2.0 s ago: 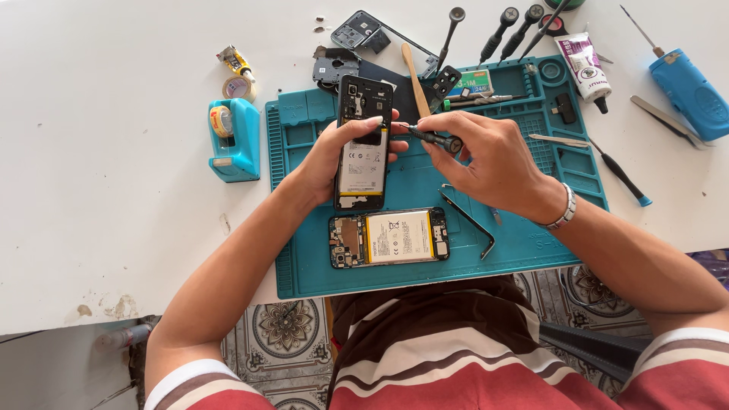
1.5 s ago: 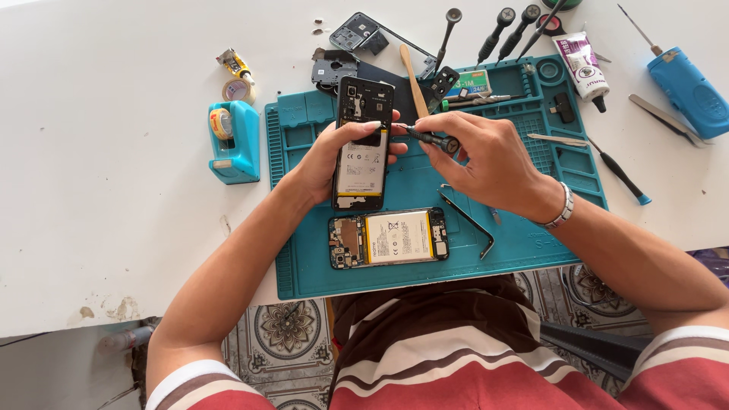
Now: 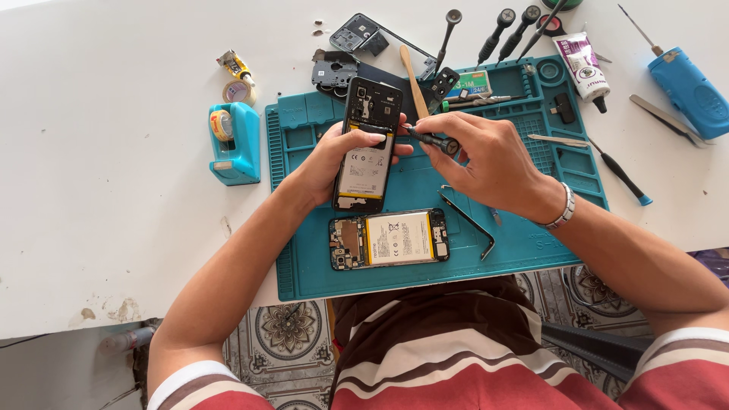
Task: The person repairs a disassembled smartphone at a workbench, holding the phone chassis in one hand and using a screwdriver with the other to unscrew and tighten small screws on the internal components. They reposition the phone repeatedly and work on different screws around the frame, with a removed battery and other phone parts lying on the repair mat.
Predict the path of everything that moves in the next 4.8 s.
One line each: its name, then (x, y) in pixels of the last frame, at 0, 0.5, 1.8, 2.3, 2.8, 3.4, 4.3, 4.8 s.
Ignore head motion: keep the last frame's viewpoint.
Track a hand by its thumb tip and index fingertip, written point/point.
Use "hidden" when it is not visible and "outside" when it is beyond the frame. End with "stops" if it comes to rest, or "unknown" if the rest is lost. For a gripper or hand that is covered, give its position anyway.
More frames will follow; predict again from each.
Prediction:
dark gray precision screwdriver: (432, 139) (432, 139) (425, 158) (450, 122) (440, 132) (441, 129) (411, 157) (436, 130)
left hand: (377, 136)/(401, 122) (377, 137)/(402, 123) (336, 103)/(390, 96) (306, 104)/(389, 103) (320, 122)/(390, 102) (353, 162)/(385, 83) (353, 174)/(386, 89) (347, 173)/(384, 84)
right hand: (424, 151)/(419, 129) (425, 152)/(421, 128) (420, 170)/(418, 152) (452, 132)/(450, 108) (444, 143)/(438, 119) (446, 138)/(441, 115) (420, 176)/(409, 149) (442, 139)/(438, 117)

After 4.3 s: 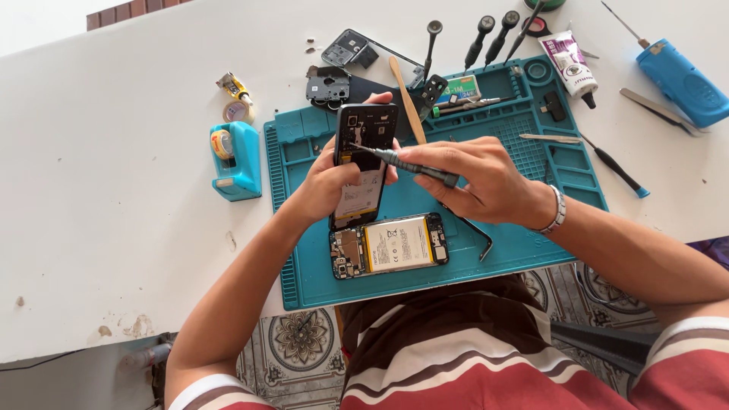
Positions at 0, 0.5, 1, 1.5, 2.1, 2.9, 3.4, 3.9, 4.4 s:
dark gray precision screwdriver: (408, 163) (431, 135) (427, 139) (425, 140) (428, 131) (429, 129) (423, 142) (436, 133) (432, 138)
left hand: (353, 183)/(381, 98) (348, 182)/(378, 94) (343, 179)/(374, 94) (344, 178)/(375, 93) (352, 181)/(370, 91) (362, 173)/(365, 96) (364, 171)/(365, 96) (375, 186)/(370, 96) (376, 189)/(369, 97)
right hand: (418, 181)/(405, 156) (438, 144)/(432, 122) (429, 147)/(423, 126) (426, 148)/(420, 126) (419, 147)/(426, 124) (417, 143)/(428, 122) (417, 154)/(418, 129) (419, 147)/(427, 122) (421, 152)/(431, 132)

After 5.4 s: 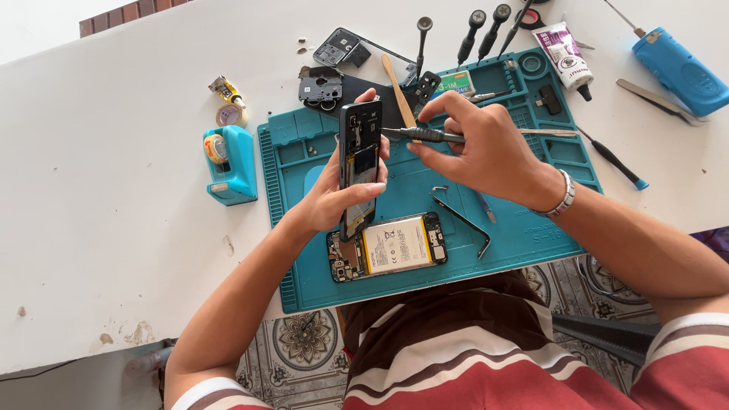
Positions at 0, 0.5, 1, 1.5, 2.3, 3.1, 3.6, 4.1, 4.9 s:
dark gray precision screwdriver: (429, 134) (430, 134) (429, 136) (429, 135) (434, 147) (427, 143) (412, 147) (409, 157) (418, 156)
left hand: (377, 189)/(365, 94) (376, 188)/(364, 95) (373, 186)/(363, 93) (374, 187)/(363, 94) (367, 165)/(360, 91) (350, 149)/(357, 95) (323, 137)/(360, 92) (340, 155)/(377, 104) (345, 173)/(381, 111)
right hand: (419, 147)/(429, 127) (412, 145)/(424, 130) (414, 151)/(421, 124) (412, 147)/(428, 138) (420, 158)/(432, 145) (418, 155)/(427, 142) (406, 162)/(405, 136) (408, 178)/(400, 144) (412, 169)/(407, 142)

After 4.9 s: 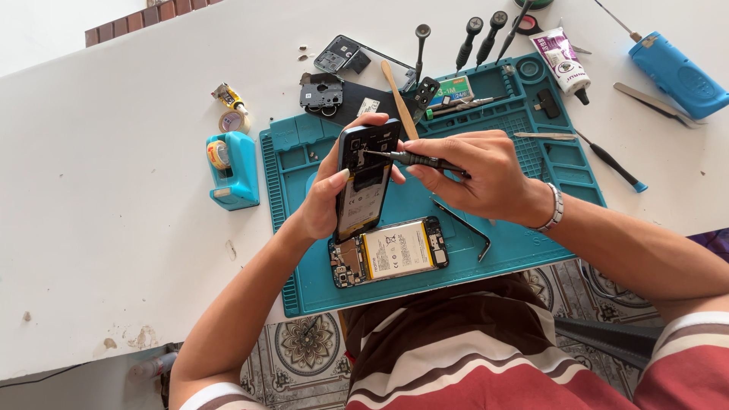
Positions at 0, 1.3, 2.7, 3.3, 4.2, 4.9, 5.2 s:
left hand: (346, 178)/(381, 116) (350, 178)/(378, 114) (350, 177)/(374, 109) (353, 179)/(373, 109) (379, 200)/(362, 103) stops

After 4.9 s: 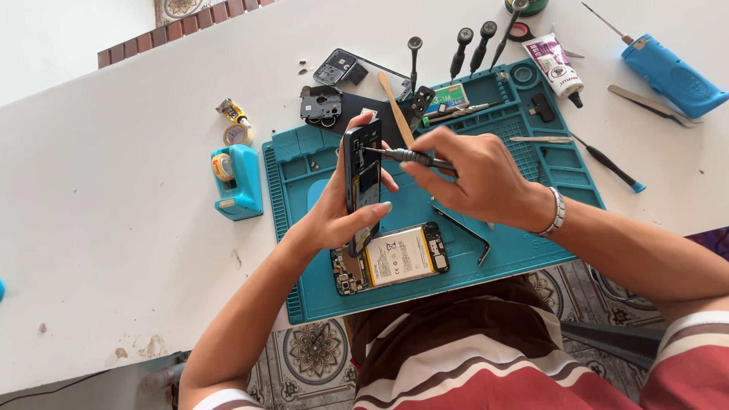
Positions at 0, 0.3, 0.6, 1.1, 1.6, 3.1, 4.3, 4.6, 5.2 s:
black opened smartphone chassis: (363, 184) (363, 184) (364, 185) (366, 186) (366, 186) (358, 175) (356, 177) (349, 179) (356, 182)
dark gray precision screwdriver: (415, 157) (414, 159) (417, 160) (419, 159) (420, 156) (430, 164) (411, 163) (421, 136) (416, 138)
left hand: (382, 209)/(364, 116) (381, 209)/(363, 116) (382, 210)/(366, 117) (386, 210)/(367, 115) (381, 206)/(367, 115) (375, 176)/(357, 107) (367, 173)/(361, 109) (335, 153)/(357, 110) (329, 150)/(368, 118)
right hand: (410, 168)/(417, 153) (410, 176)/(416, 145) (408, 176)/(421, 151) (410, 171)/(419, 150) (411, 173)/(421, 138) (416, 172)/(431, 161) (402, 175)/(412, 159) (411, 143)/(419, 135) (411, 151)/(413, 134)

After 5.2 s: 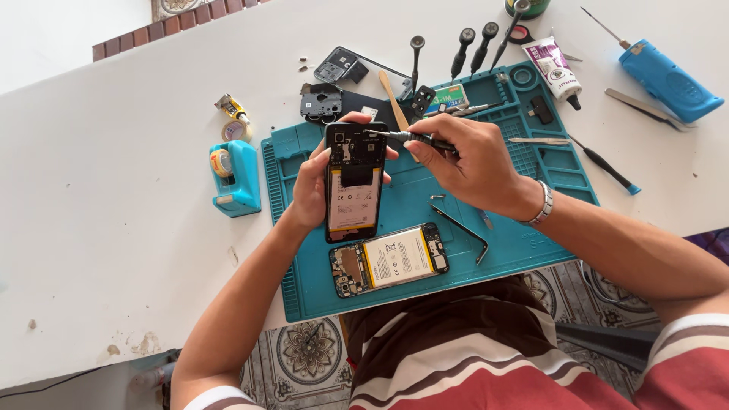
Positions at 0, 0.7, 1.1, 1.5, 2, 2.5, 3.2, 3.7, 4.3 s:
dark gray precision screwdriver: (415, 138) (412, 145) (412, 146) (412, 146) (411, 163) (409, 155) stops
left hand: (328, 149)/(367, 117) (341, 169)/(378, 125) (343, 168)/(378, 123) (343, 171)/(377, 123) (346, 176)/(376, 124) stops
right hand: (410, 150)/(412, 134) (409, 160)/(410, 137) (408, 160)/(409, 138) (412, 158)/(412, 142) (408, 176)/(415, 159) (411, 166)/(415, 152) (407, 170)/(413, 147) stops

